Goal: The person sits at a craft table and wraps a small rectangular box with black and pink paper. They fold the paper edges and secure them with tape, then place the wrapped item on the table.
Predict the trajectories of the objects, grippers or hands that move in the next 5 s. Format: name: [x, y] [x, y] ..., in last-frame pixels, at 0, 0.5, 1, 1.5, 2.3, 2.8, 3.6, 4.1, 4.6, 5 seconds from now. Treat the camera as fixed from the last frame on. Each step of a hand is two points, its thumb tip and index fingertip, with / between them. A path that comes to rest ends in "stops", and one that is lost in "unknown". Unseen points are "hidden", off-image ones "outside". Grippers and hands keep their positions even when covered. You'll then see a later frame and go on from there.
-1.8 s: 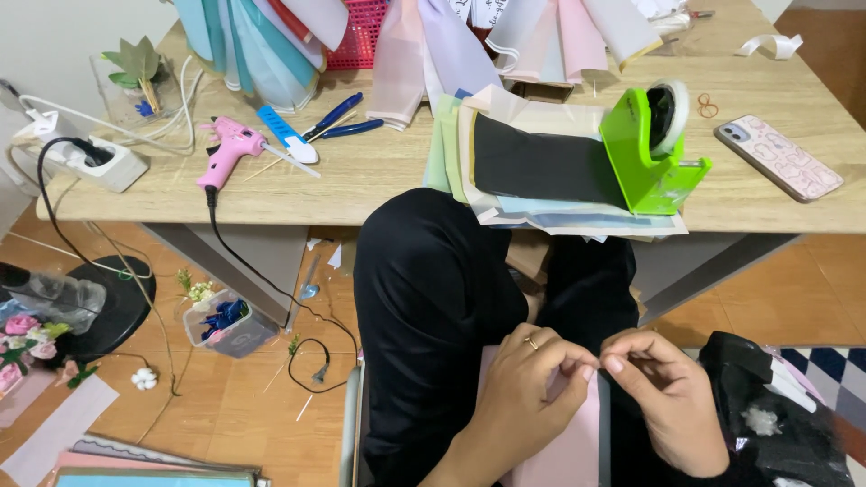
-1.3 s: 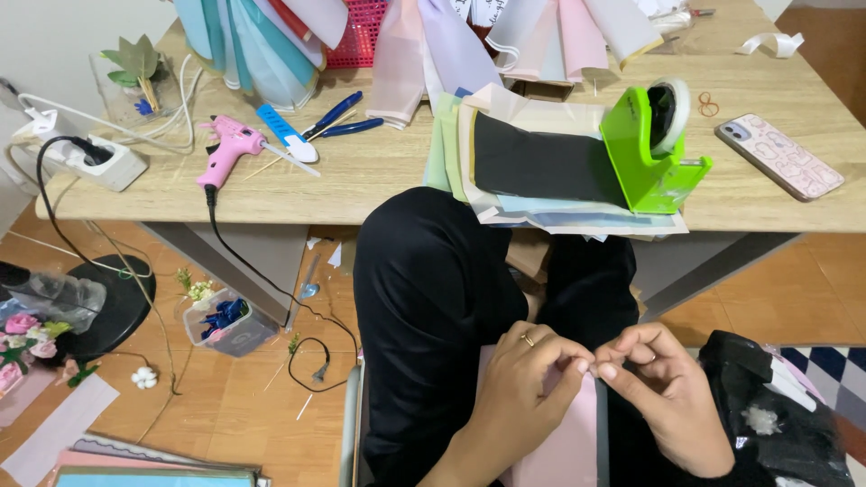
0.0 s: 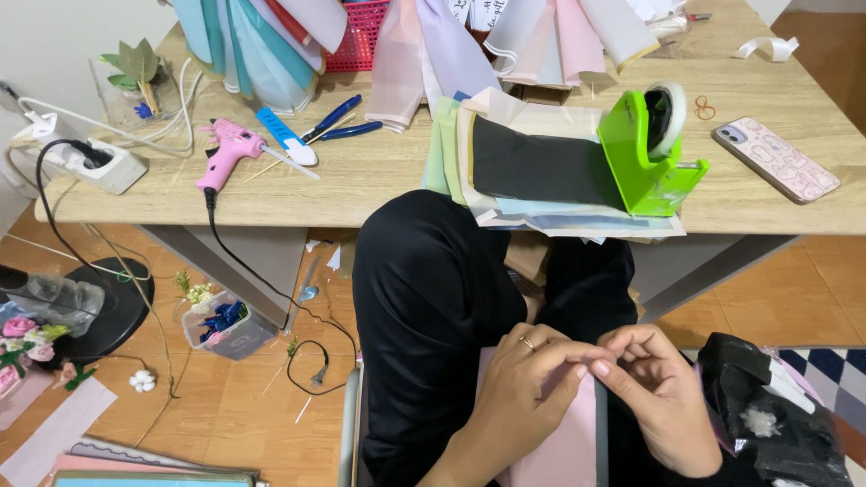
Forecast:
pink and black paper-wrapped box: [558, 433] [558, 433] [558, 433] [558, 433] [558, 433] [542, 396] [535, 381] [551, 383] [554, 426] [549, 427]
left hand: [585, 367]/[603, 356] [580, 367]/[594, 353] [583, 366]/[596, 347] [593, 374]/[583, 368] [599, 383]/[568, 371] [554, 319]/[549, 326] [551, 305]/[547, 338] [521, 309]/[534, 320] [561, 365]/[566, 364] [555, 361]/[560, 359]
right hand: [599, 366]/[609, 355] [608, 356]/[614, 329] [607, 363]/[623, 331] [602, 373]/[620, 346] [597, 388]/[582, 364] [832, 361]/[844, 414] [746, 367]/[731, 348] [571, 390]/[571, 339] [591, 421]/[601, 345] [595, 398]/[573, 376]

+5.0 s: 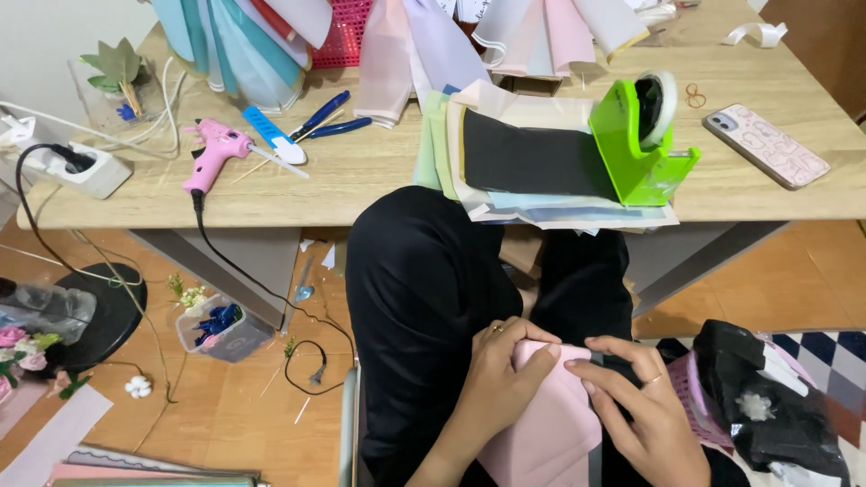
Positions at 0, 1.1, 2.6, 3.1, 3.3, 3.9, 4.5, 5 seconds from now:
pink and black paper-wrapped box: [548, 417] [547, 424] [527, 413] [530, 401] [534, 403] [531, 398] [533, 404] [529, 397]
left hand: [552, 352]/[557, 349] [554, 354]/[560, 354] [518, 333]/[525, 333] [532, 321]/[541, 325] [537, 322]/[546, 325] [531, 319]/[539, 322] [538, 324]/[546, 328] [529, 319]/[535, 321]
right hand: [593, 387]/[571, 366] [593, 390]/[569, 374] [617, 411]/[620, 414] [586, 428]/[565, 407] [589, 430]/[569, 407] [587, 427]/[566, 402] [589, 424]/[570, 414] [596, 417]/[568, 386]

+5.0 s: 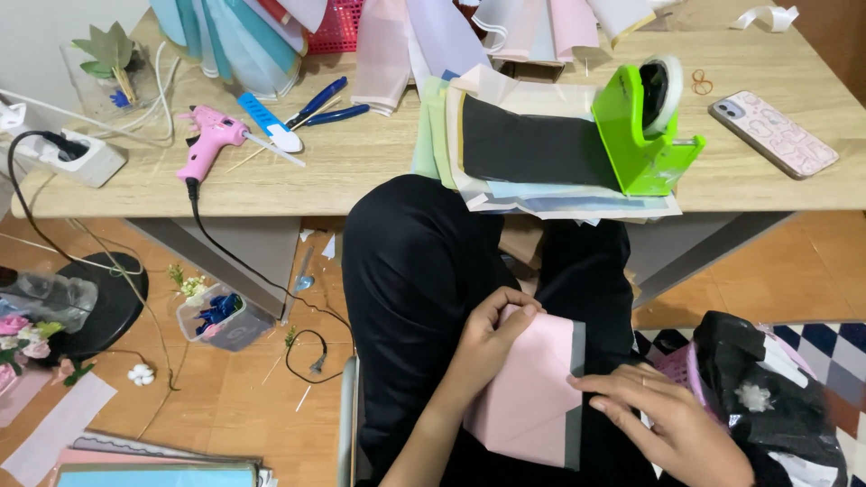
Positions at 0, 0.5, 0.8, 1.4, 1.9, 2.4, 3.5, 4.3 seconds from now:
pink and black paper-wrapped box: [530, 387] [533, 391] [534, 390] [522, 385] [529, 396] [550, 419] stops
small piece of clear tape: hidden hidden hidden [578, 395] [635, 361] [615, 363] [611, 362] [607, 362]
left hand: [531, 308]/[538, 311] [539, 313]/[546, 317] [540, 312]/[548, 316] [515, 307]/[524, 311] [515, 318]/[543, 298] [608, 375]/[607, 347] [603, 371]/[598, 367] [599, 368]/[599, 367]
right hand: [598, 407]/[570, 376] [587, 411]/[571, 398] [587, 407]/[577, 403] [598, 402]/[597, 417] [664, 369]/[640, 369] [647, 367]/[620, 368] [625, 364]/[622, 361] [626, 368]/[653, 356]

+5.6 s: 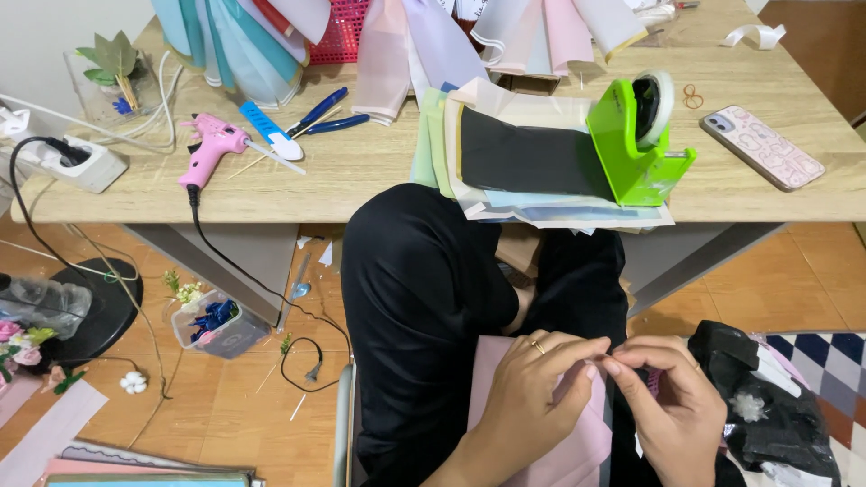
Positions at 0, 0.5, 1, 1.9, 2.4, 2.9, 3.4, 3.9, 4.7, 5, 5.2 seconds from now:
pink and black paper-wrapped box: [548, 425] [548, 425] [548, 425] [553, 408] [512, 411] [520, 413] [515, 407] [508, 405] [517, 402] [518, 403] [515, 388]
left hand: [588, 368]/[606, 344] [605, 378]/[590, 365] [604, 385]/[595, 366] [549, 338]/[576, 340] [494, 328]/[504, 343] [486, 345]/[502, 345] [510, 395]/[518, 377] [514, 389]/[526, 375] [527, 392]/[529, 397] [531, 392]/[533, 399] [485, 364]/[494, 375]
right hand: [609, 363]/[615, 362] [612, 382]/[606, 382] [603, 381]/[593, 381] outside [567, 372]/[557, 318] [572, 385]/[557, 347] [562, 370]/[550, 338] [573, 398]/[562, 359] [545, 429]/[550, 406] [545, 429]/[551, 409] [552, 416]/[582, 421]

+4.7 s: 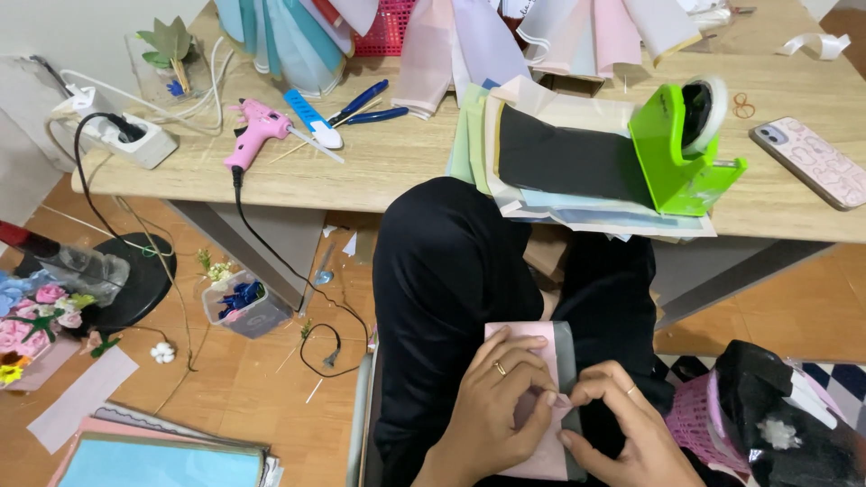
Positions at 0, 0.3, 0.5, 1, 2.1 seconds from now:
pink and black paper-wrapped box: [537, 402] [538, 402] [536, 388] [538, 374] [550, 370]
left hand: [549, 392]/[550, 397] [554, 391]/[554, 399] [509, 359]/[517, 371] [473, 346]/[487, 355] [528, 386]/[529, 315]
right hand: [563, 432]/[569, 409] [562, 432]/[570, 412] [570, 419]/[601, 427] [593, 410]/[561, 425] [655, 387]/[648, 412]

